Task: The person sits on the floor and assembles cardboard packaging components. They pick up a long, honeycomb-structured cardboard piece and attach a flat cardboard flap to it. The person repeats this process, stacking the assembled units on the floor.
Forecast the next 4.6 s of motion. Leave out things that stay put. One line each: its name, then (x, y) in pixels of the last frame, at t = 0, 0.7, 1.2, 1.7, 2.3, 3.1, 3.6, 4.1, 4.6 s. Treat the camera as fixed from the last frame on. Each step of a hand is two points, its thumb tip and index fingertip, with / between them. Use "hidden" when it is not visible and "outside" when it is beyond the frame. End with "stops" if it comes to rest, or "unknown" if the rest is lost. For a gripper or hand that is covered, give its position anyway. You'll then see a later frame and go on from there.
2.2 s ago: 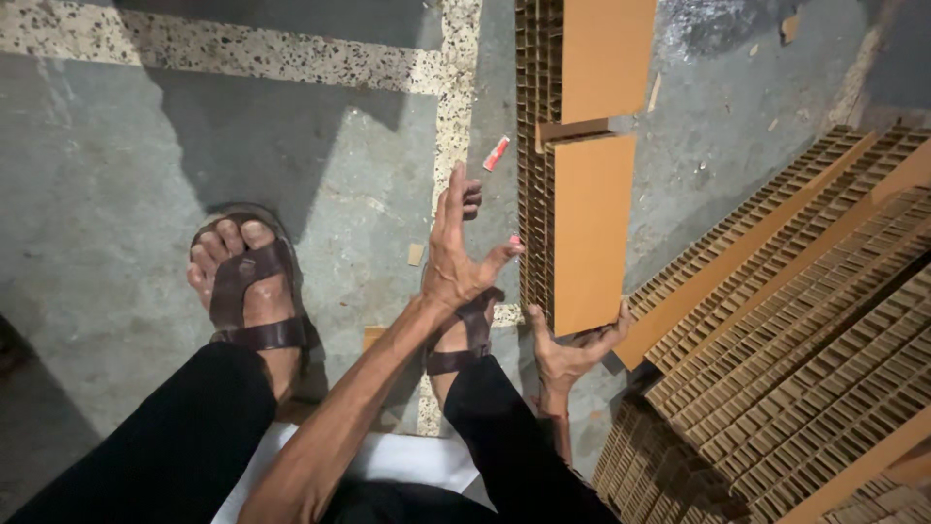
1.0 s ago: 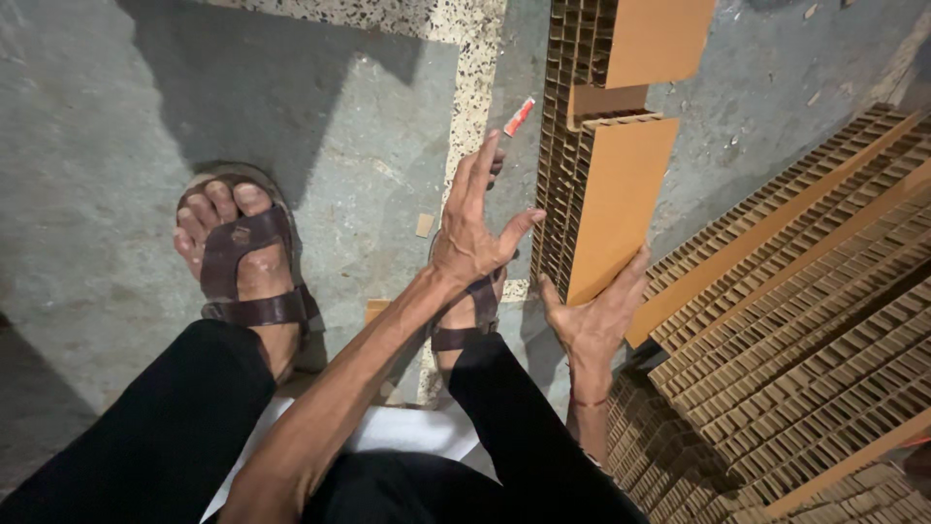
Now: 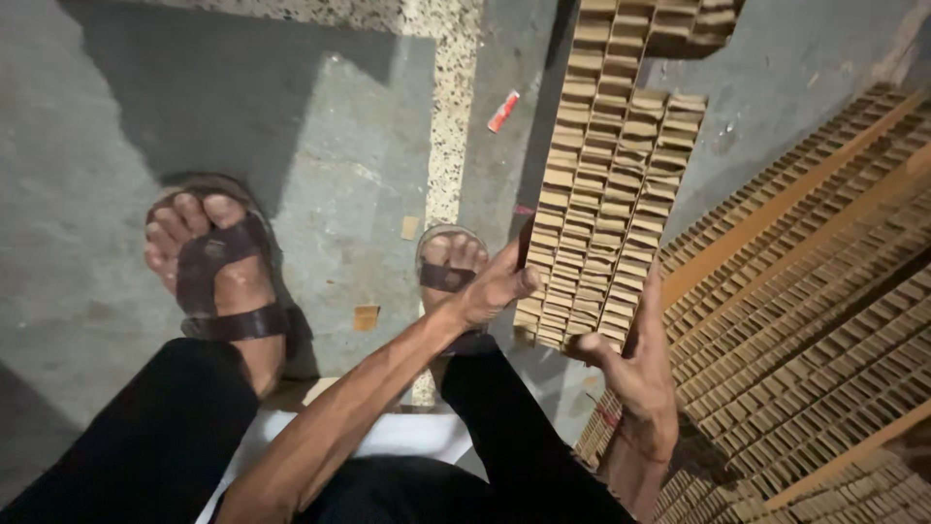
long notched honeycomb cardboard block: (618, 153) (648, 171) (639, 174) (635, 168) (615, 140) (585, 142) stops
left hand: (536, 278)/(558, 211) (592, 292)/(566, 189) (584, 292)/(557, 191) (584, 294)/(561, 189) (553, 307)/(562, 248) (524, 255)/(551, 264) stops
right hand: (580, 334)/(641, 244) (581, 334)/(614, 304) (576, 327)/(612, 298) (560, 326)/(598, 296) (577, 321)/(625, 261) (539, 271)/(626, 236) stops

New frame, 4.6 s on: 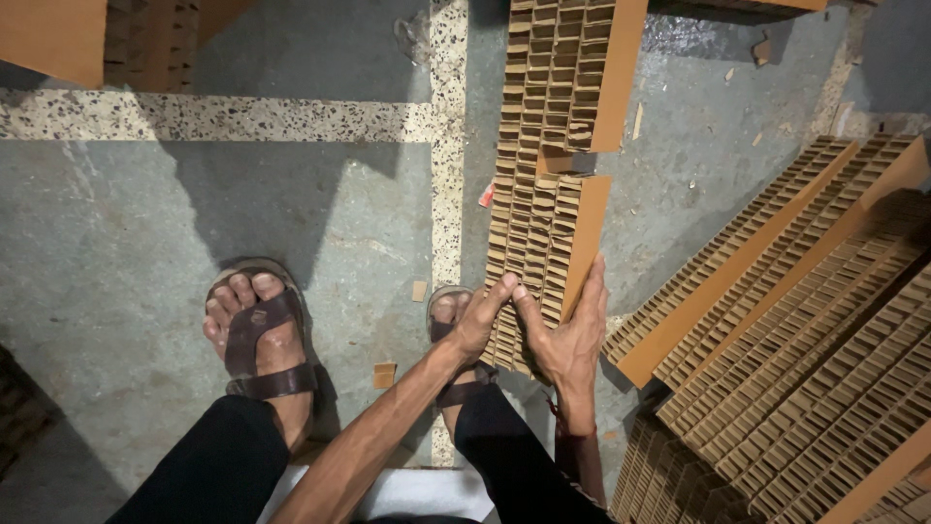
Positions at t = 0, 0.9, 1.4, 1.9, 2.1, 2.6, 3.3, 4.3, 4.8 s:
long notched honeycomb cardboard block: (559, 172) (555, 185) (551, 193) (551, 191) (551, 188) (548, 185) (547, 179) (548, 165) (544, 161)
left hand: (508, 275)/(540, 285) (510, 256)/(541, 270) (508, 260)/(538, 269) (506, 257)/(535, 264) (507, 258)/(534, 262) (507, 258)/(534, 264) (506, 254)/(535, 260) (504, 263)/(533, 268) (514, 276)/(534, 264)
right hand: (520, 293)/(602, 257) (509, 355)/(591, 282) (504, 349)/(587, 284) (502, 348)/(585, 282) (502, 347)/(584, 281) (502, 348)/(584, 281) (514, 359)/(574, 284) (525, 365)/(608, 273) (519, 287)/(584, 226)

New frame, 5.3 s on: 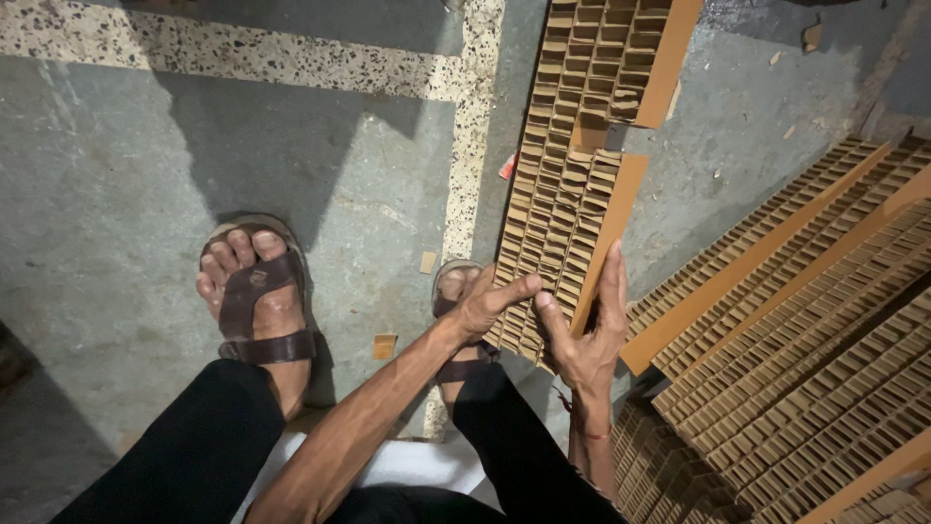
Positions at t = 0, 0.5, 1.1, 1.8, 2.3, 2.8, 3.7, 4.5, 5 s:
long notched honeycomb cardboard block: (582, 167) (585, 171) (582, 168) (583, 166) (618, 174) (623, 178) (633, 167) (637, 163) (637, 152)
left hand: (535, 282)/(552, 274) (535, 284)/(553, 273) (535, 282)/(553, 274) (532, 290)/(554, 279) (546, 281)/(530, 239) (552, 281)/(538, 242) (586, 279)/(549, 210) stops
right hand: (544, 296)/(617, 239) (545, 299)/(617, 246) (541, 296)/(616, 243) (544, 305)/(616, 248) (555, 304)/(645, 278) (548, 321)/(641, 283) (620, 328)/(620, 311) (615, 328)/(617, 309) (614, 310)/(652, 282)

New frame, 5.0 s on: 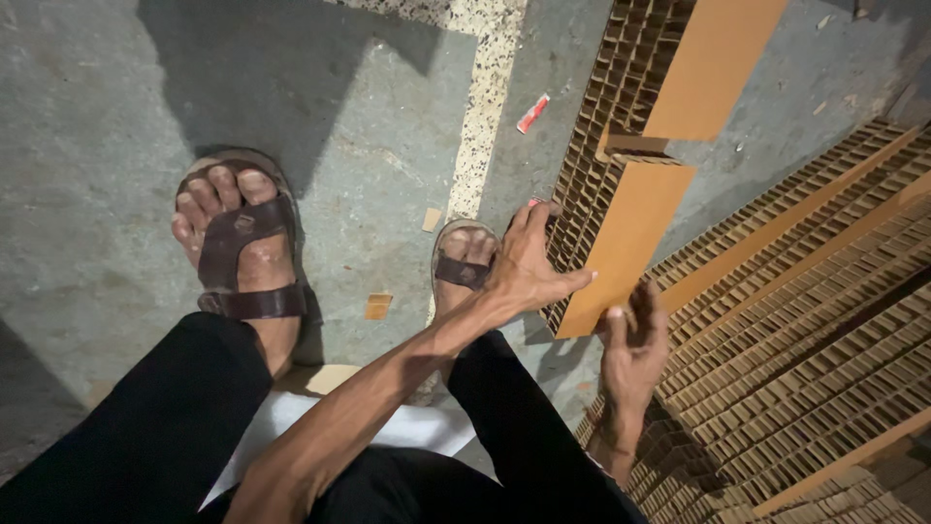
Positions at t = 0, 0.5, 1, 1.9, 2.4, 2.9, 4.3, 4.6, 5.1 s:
long notched honeycomb cardboard block: (646, 153) (649, 141) (644, 139) (641, 146) (638, 161) (634, 169) (638, 142) (643, 133) (640, 108)
right hand: (613, 309)/(648, 282) (577, 204)/(700, 169) (581, 204)/(697, 165) (577, 207)/(692, 168) (623, 310)/(648, 293) (592, 333)/(578, 324) (618, 283)/(661, 256) (569, 237)/(672, 197) (575, 223)/(671, 186)

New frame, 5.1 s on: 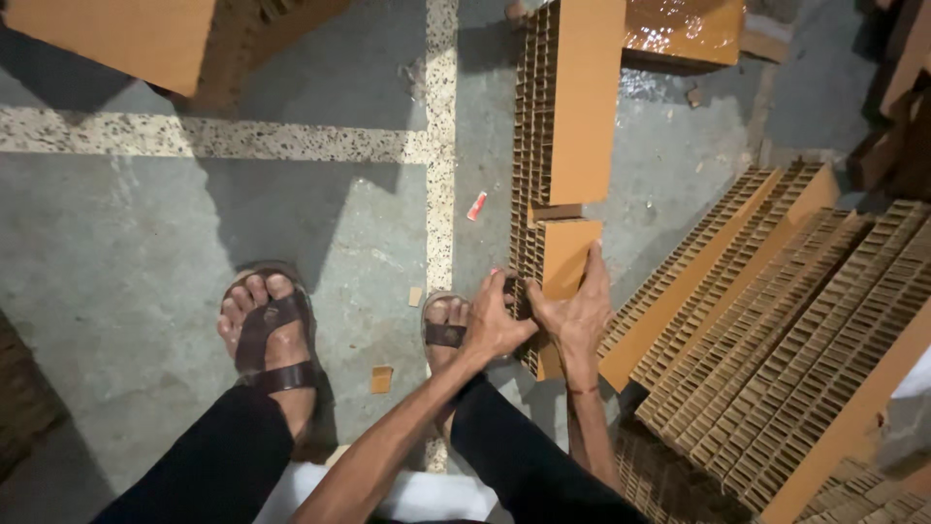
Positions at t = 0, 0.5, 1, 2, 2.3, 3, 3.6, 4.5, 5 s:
long notched honeycomb cardboard block: (564, 189) (559, 198) (563, 195) (560, 196) (559, 196) (557, 199) (553, 198) (548, 200) (544, 204)
right hand: (531, 281)/(599, 243) (520, 206)/(625, 172) (527, 207)/(611, 169) (525, 211)/(606, 171) (524, 209)/(605, 171) (521, 209)/(603, 173) (519, 209)/(600, 173) (515, 209)/(596, 173) (525, 254)/(618, 232)

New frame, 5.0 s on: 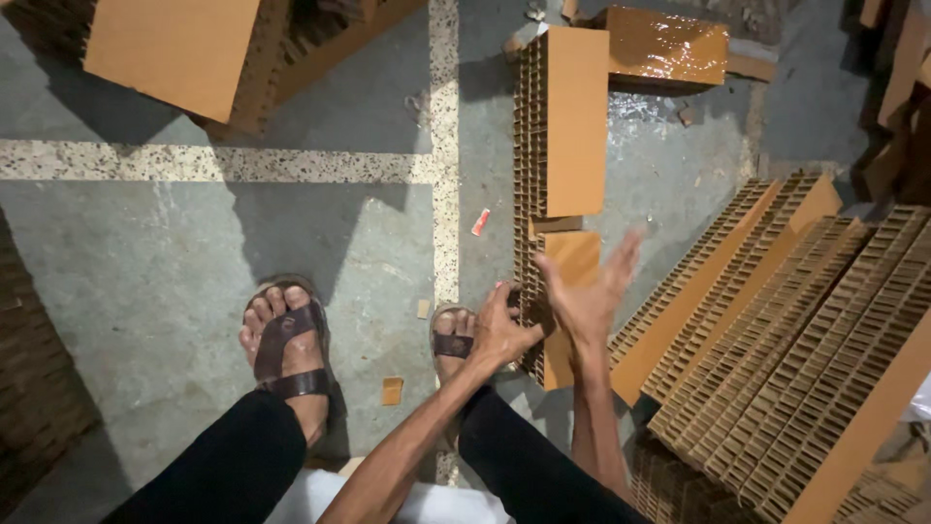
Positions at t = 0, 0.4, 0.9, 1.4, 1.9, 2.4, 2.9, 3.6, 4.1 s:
long notched honeycomb cardboard block: (559, 207) (549, 209) (541, 205) (535, 208) (585, 179) (677, 104) hidden hidden hidden
left hand: (549, 326)/(516, 284) (545, 321)/(511, 284) (542, 316)/(513, 283) (520, 306)/(498, 287) (512, 250)/(568, 265) (579, 210)/(648, 222) (472, 54)/(680, 23) unknown
right hand: (540, 258)/(635, 231) (565, 368)/(600, 351) (556, 365)/(563, 346) (553, 365)/(549, 348) (604, 408)/(608, 358) (549, 397)/(619, 353) (572, 346)/(660, 272) (336, 281)/(368, 75) unknown

